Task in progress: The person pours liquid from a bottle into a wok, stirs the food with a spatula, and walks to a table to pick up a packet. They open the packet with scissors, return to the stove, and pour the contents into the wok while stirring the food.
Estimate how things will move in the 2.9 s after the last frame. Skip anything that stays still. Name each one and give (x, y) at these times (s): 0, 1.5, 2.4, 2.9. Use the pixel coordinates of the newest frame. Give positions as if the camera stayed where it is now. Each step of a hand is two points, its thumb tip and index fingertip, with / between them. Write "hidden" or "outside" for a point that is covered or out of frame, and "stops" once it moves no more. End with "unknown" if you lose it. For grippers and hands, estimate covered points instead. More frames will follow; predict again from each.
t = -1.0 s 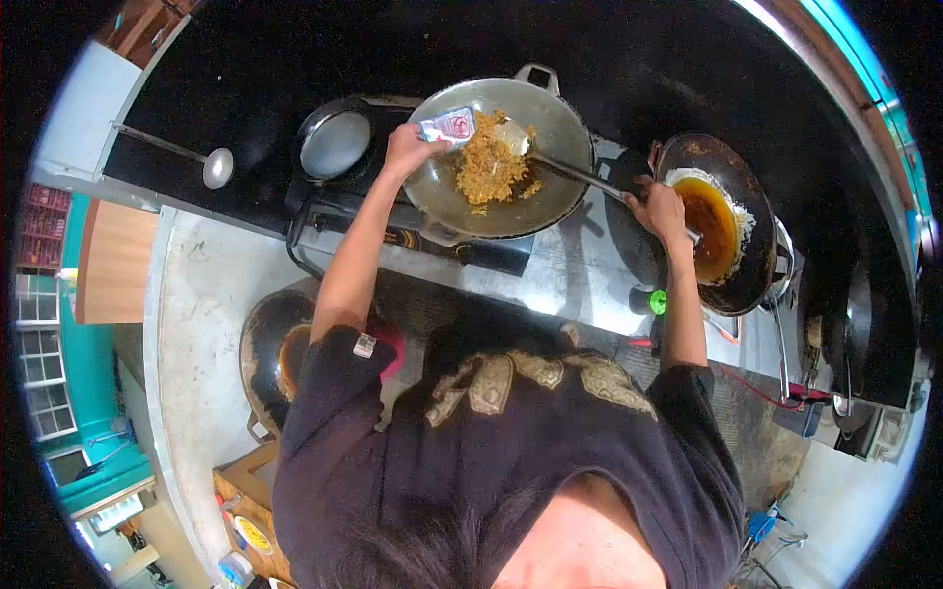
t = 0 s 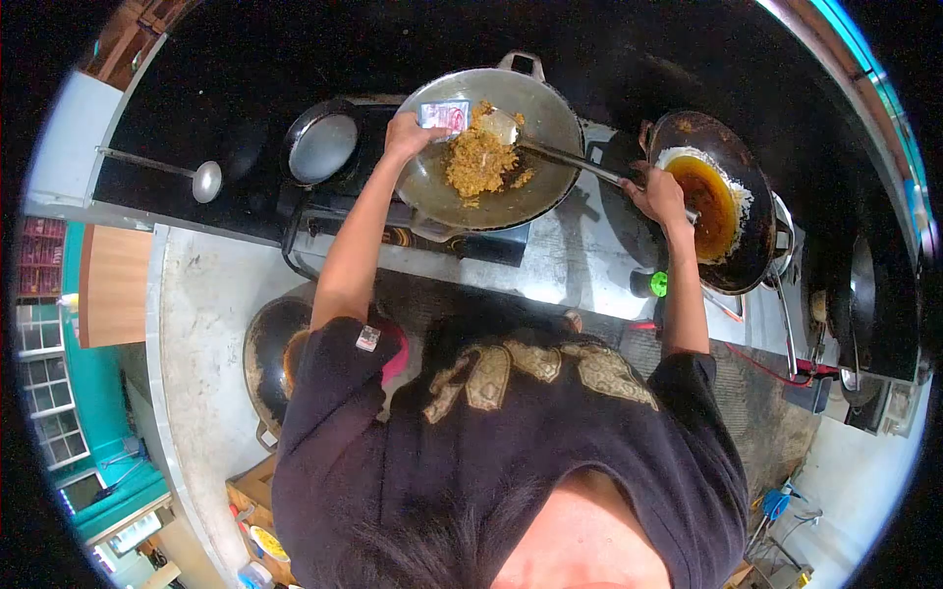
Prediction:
small white and red seasoning packet: (443, 116) (438, 113) (430, 109) (515, 181)
long-handled metal spatula: (582, 163) (579, 165) (583, 166) (640, 181)
left hand: (447, 134)/(429, 128) (444, 130)/(432, 119) (444, 126)/(433, 119) (505, 192)/(513, 185)
right hand: (628, 182)/(640, 167) (626, 182)/(637, 168) (627, 178)/(639, 164) (566, 213)/(583, 181)

